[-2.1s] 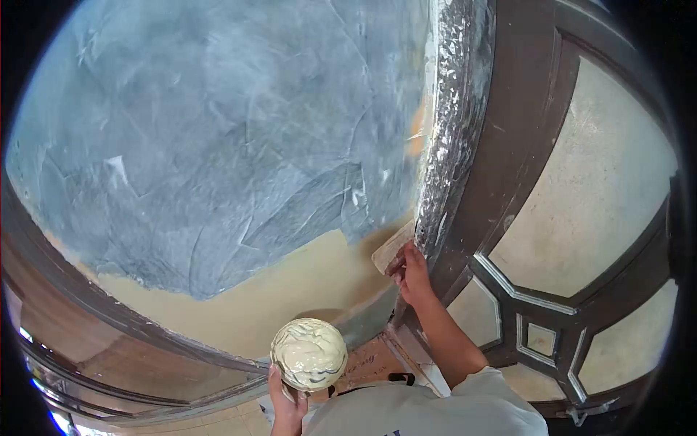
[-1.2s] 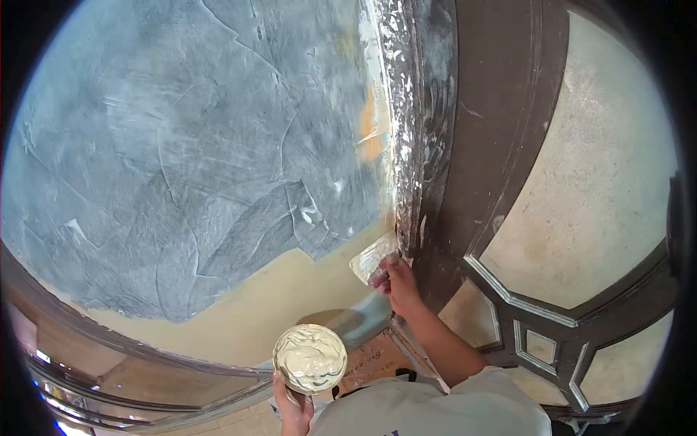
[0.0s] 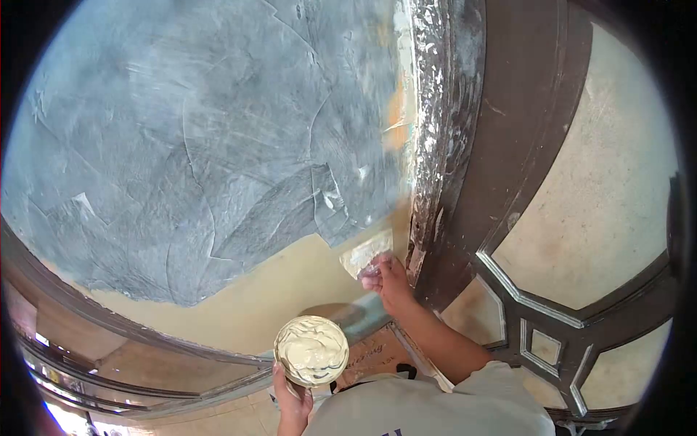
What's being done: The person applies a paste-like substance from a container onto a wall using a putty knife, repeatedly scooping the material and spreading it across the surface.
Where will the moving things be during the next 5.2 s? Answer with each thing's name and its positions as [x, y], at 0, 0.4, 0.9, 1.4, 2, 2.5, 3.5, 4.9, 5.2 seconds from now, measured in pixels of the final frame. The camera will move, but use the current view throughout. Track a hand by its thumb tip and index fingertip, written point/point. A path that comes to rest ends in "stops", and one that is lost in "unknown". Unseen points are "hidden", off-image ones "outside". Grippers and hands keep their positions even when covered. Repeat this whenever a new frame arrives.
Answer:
round tub of cream putty: [311, 351] [296, 345] [293, 339] [300, 347] [284, 349] [298, 353] [302, 353] [311, 356] [313, 356]
wide putty knife with reddish handle: [368, 256] [361, 286] [311, 324] [293, 310] [352, 304] [343, 275] [331, 274] [356, 261] [363, 266]
left hand: [278, 365]/[286, 352] [263, 361]/[271, 347] [262, 359]/[268, 338] [268, 365]/[269, 343] [246, 366]/[257, 348] [261, 367]/[276, 351] [268, 367]/[278, 353] [277, 368]/[287, 355] [278, 369]/[287, 354]
right hand: [382, 257]/[377, 262] [372, 280]/[375, 278] [323, 320]/[313, 303] [310, 308]/[296, 285] [359, 302]/[366, 292] [357, 274]/[354, 277] [343, 275]/[340, 275] [370, 261]/[364, 264] [372, 264]/[367, 267]

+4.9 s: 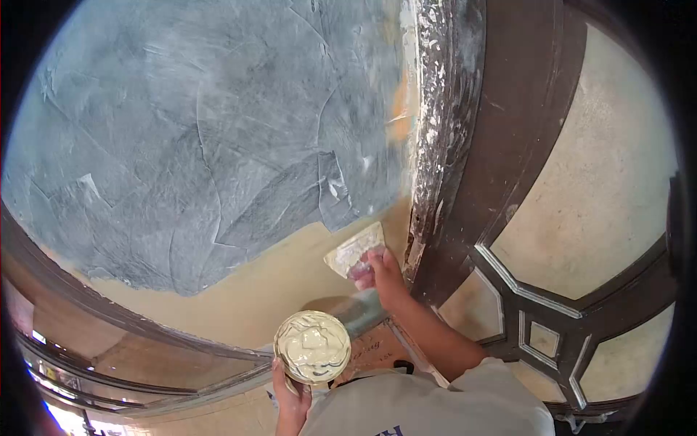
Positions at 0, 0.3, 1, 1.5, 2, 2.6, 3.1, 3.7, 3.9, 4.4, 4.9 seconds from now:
round tub of cream putty: [311, 348] [314, 348] [312, 346] [301, 350] [302, 350] [320, 349] [327, 356] [336, 355] [336, 356] [333, 352] [336, 349]
wide putty knife with reddish handle: [357, 252] [363, 257] [339, 246] [330, 270] [361, 307] [351, 240] [376, 299] [370, 233] [369, 233] [385, 294] [382, 229]
left hand: [278, 360]/[287, 347] [278, 361]/[287, 346] [280, 360]/[286, 344] [266, 363]/[278, 349] [269, 362]/[278, 348] [286, 362]/[295, 347] [295, 370]/[301, 356] [303, 370]/[312, 355] [305, 369]/[309, 354] [302, 367]/[307, 353] [305, 362]/[310, 348]
right hand: [371, 252]/[365, 255] [373, 255]/[368, 258] [354, 253]/[350, 253] [340, 273]/[339, 274] [364, 308]/[364, 309] [363, 243]/[359, 244] [381, 301]/[380, 303] [383, 233]/[380, 237] [378, 235]/[375, 238] [390, 294]/[389, 297] [392, 230]/[388, 231]

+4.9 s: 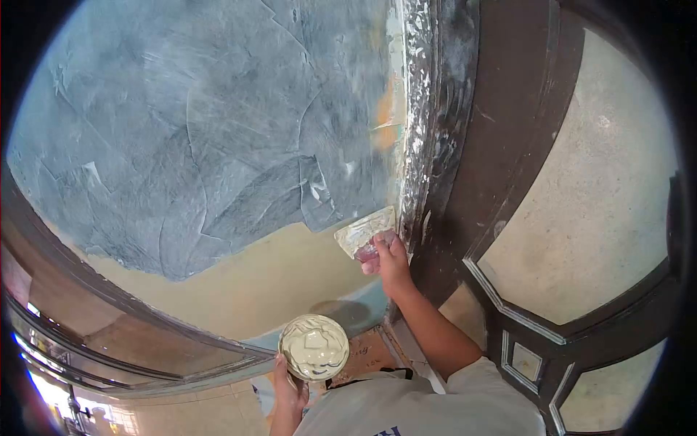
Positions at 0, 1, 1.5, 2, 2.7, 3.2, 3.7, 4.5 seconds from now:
round tub of cream putty: [314, 348] [314, 345] [309, 347] [311, 341] [328, 347] [297, 339] [268, 344] [275, 342]
wide putty knife with reddish handle: [367, 234] [369, 246] [372, 264] [373, 317] [370, 301] [346, 304] [300, 310] [327, 306]
left hand: [282, 357]/[289, 344] [282, 352]/[291, 341] [278, 356]/[288, 344] [277, 350]/[289, 338] [296, 355]/[302, 341] [267, 352]/[271, 333] [242, 357]/[249, 335] [242, 352]/[254, 337]
right hand: [377, 236]/[373, 237] [381, 244]/[376, 249] [381, 263]/[378, 266] [376, 309]/[376, 312] [375, 297]/[375, 297] [363, 314]/[361, 304] [317, 336]/[307, 328] [343, 313]/[342, 302]

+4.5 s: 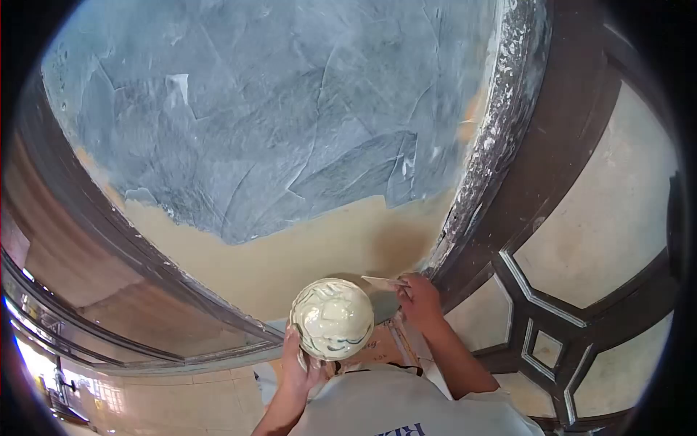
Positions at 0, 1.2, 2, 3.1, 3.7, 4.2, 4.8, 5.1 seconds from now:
round tub of cream putty: [331, 318] [349, 316] [362, 312] [360, 311] [357, 315] stops
wide putty knife with reddish handle: [384, 283] [429, 218] [430, 214] [406, 283] [423, 234] [408, 278] [417, 218] [406, 259]
left hand: [295, 329]/[305, 313] [317, 321]/[325, 310] [331, 317]/[338, 307] [329, 316]/[337, 306] [326, 319]/[333, 311] [329, 320]/[335, 310] stops
right hand: [400, 291]/[401, 280] [443, 222]/[437, 224] [444, 218]/[437, 218] [411, 283]/[408, 288] [431, 233]/[426, 238] [414, 281]/[413, 283] [424, 224]/[422, 224] [411, 259]/[411, 257]

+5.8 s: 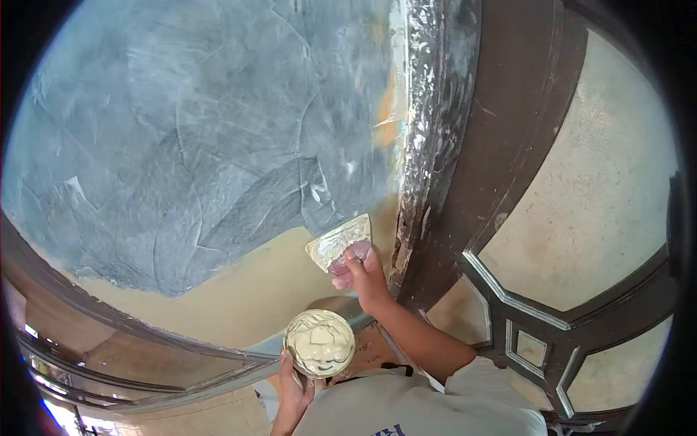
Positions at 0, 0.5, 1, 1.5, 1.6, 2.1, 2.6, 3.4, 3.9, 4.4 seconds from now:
round tub of cream putty: [319, 343] [307, 354] [314, 358] [304, 366] [300, 368] [290, 367] [277, 371] [264, 373] [254, 379] [263, 378]
wide putty knife with reddish handle: [341, 245] [343, 259] [351, 279] [352, 297] [353, 307] [279, 265] [333, 312] [244, 283] [314, 335] [251, 283]
left hand: [283, 351]/[295, 339] [273, 365]/[284, 352] [281, 368]/[288, 355] [272, 378]/[279, 364] [268, 379]/[274, 365] [259, 377]/[267, 365] [248, 379]/[256, 366] [235, 380]/[245, 368] [228, 386]/[236, 375] [234, 384]/[245, 374]
right hand: [347, 254]/[348, 249] [346, 266]/[347, 263] [356, 283]/[356, 280] [356, 302]/[359, 299] [354, 314]/[356, 312] [287, 279]/[289, 272] [332, 318]/[333, 321] [250, 297]/[254, 290] [315, 340]/[320, 337] [257, 298]/[263, 291]

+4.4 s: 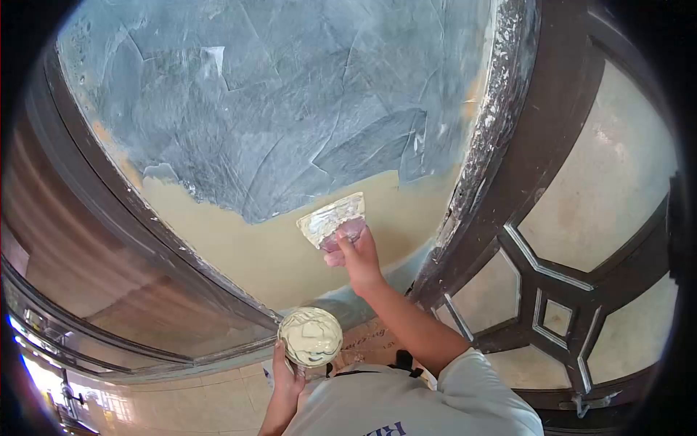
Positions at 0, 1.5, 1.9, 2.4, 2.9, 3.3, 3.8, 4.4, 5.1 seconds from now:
round tub of cream putty: [310, 337] [368, 296] [374, 278] [382, 273] [371, 286] [356, 290] [342, 295] [347, 294] [351, 296]
wide putty knife with reddish handle: [333, 222] [424, 249] [425, 237] [413, 234] [425, 234] [399, 231] [380, 213] [389, 211] [390, 218]
left hand: [279, 342]/[290, 332] [334, 299]/[344, 287] [346, 287]/[347, 272] [366, 287]/[357, 271] [339, 294]/[345, 282] [324, 298]/[331, 286] [313, 304]/[316, 292] [316, 302]/[318, 291] [319, 303]/[322, 292]
right hand: [339, 237]/[343, 233] [440, 252]/[439, 249] [436, 259]/[433, 247] [419, 255]/[415, 245] [438, 231]/[441, 225] [411, 231]/[406, 235] [393, 213]/[385, 216] [400, 213]/[396, 218] [402, 217]/[397, 224]

